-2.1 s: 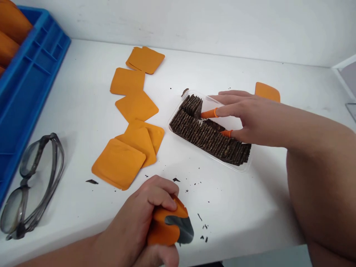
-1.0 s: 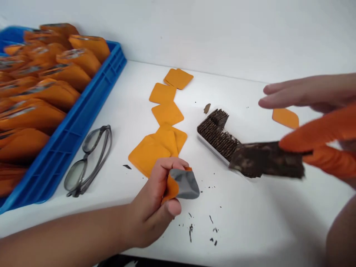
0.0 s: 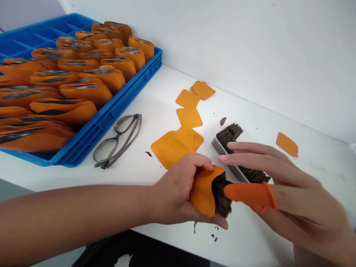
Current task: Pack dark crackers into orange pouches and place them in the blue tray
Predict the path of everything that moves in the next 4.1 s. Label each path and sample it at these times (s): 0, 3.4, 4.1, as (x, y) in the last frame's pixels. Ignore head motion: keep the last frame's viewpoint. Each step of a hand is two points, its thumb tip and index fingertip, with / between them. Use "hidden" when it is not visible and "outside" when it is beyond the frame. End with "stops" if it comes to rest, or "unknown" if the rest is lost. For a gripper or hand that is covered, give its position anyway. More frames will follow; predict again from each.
orange pouch: (204, 90) (204, 90) (214, 93)
left hand: (227, 242)/(212, 170) (233, 254)/(223, 231) (219, 235)/(223, 217)

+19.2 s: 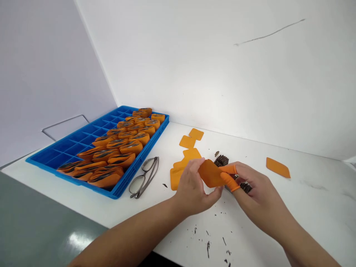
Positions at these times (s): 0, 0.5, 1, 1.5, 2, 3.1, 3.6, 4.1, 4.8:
orange pouch: (211, 174) (216, 189) (210, 188) (209, 186) (203, 177) (214, 196) (212, 191) (201, 177) (212, 197)
left hand: (220, 186)/(205, 160) (218, 195)/(219, 174) (214, 191)/(214, 178) (216, 197)/(206, 183) (206, 183)/(199, 165) (229, 219)/(216, 191) (224, 210)/(213, 185) (202, 180)/(201, 164) (225, 216)/(221, 190)
right hand: (224, 177)/(221, 180) (220, 179)/(230, 194) (215, 185)/(227, 202) (206, 194)/(212, 182) (204, 195)/(213, 171) (210, 193)/(231, 209) (208, 195)/(221, 190) (206, 188)/(210, 176) (208, 200)/(230, 214)

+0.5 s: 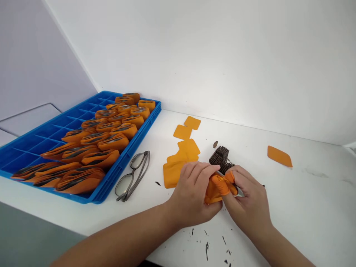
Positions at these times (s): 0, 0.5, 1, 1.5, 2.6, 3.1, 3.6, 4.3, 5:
orange pouch: (216, 188) (209, 186) (208, 185) (201, 173) (214, 197) (212, 192) (198, 173) (212, 198) (211, 197)
left hand: (218, 193)/(220, 171) (213, 189)/(213, 176) (215, 196)/(205, 181) (204, 179)/(196, 160) (232, 223)/(216, 190) (225, 212)/(212, 182) (199, 175)/(199, 159) (227, 218)/(222, 188) (230, 215)/(210, 195)
right hand: (222, 177)/(233, 195) (216, 183)/(230, 204) (205, 195)/(213, 182) (203, 199)/(213, 169) (210, 196)/(235, 213) (208, 201)/(223, 191) (205, 188)/(209, 173) (207, 202)/(233, 218) (203, 204)/(215, 192)

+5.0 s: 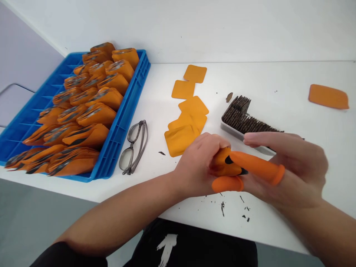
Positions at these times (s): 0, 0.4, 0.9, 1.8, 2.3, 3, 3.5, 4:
orange pouch: (225, 162) (222, 156) (222, 153) (220, 154) (226, 154) (218, 156) (216, 154) (212, 151)
left hand: (254, 181)/(224, 161) (262, 187)/(224, 151) (244, 180)/(228, 150) (227, 176)/(236, 148) (235, 176)/(243, 146) (227, 169)/(225, 155) (223, 163)/(222, 149) (230, 159)/(228, 146)
right hand: (216, 172)/(231, 157) (221, 154)/(235, 160) (225, 161)/(233, 151) (216, 166)/(229, 166) (223, 159)/(222, 159) (261, 187)/(234, 170) (278, 192)/(232, 167) (236, 216)/(210, 164)

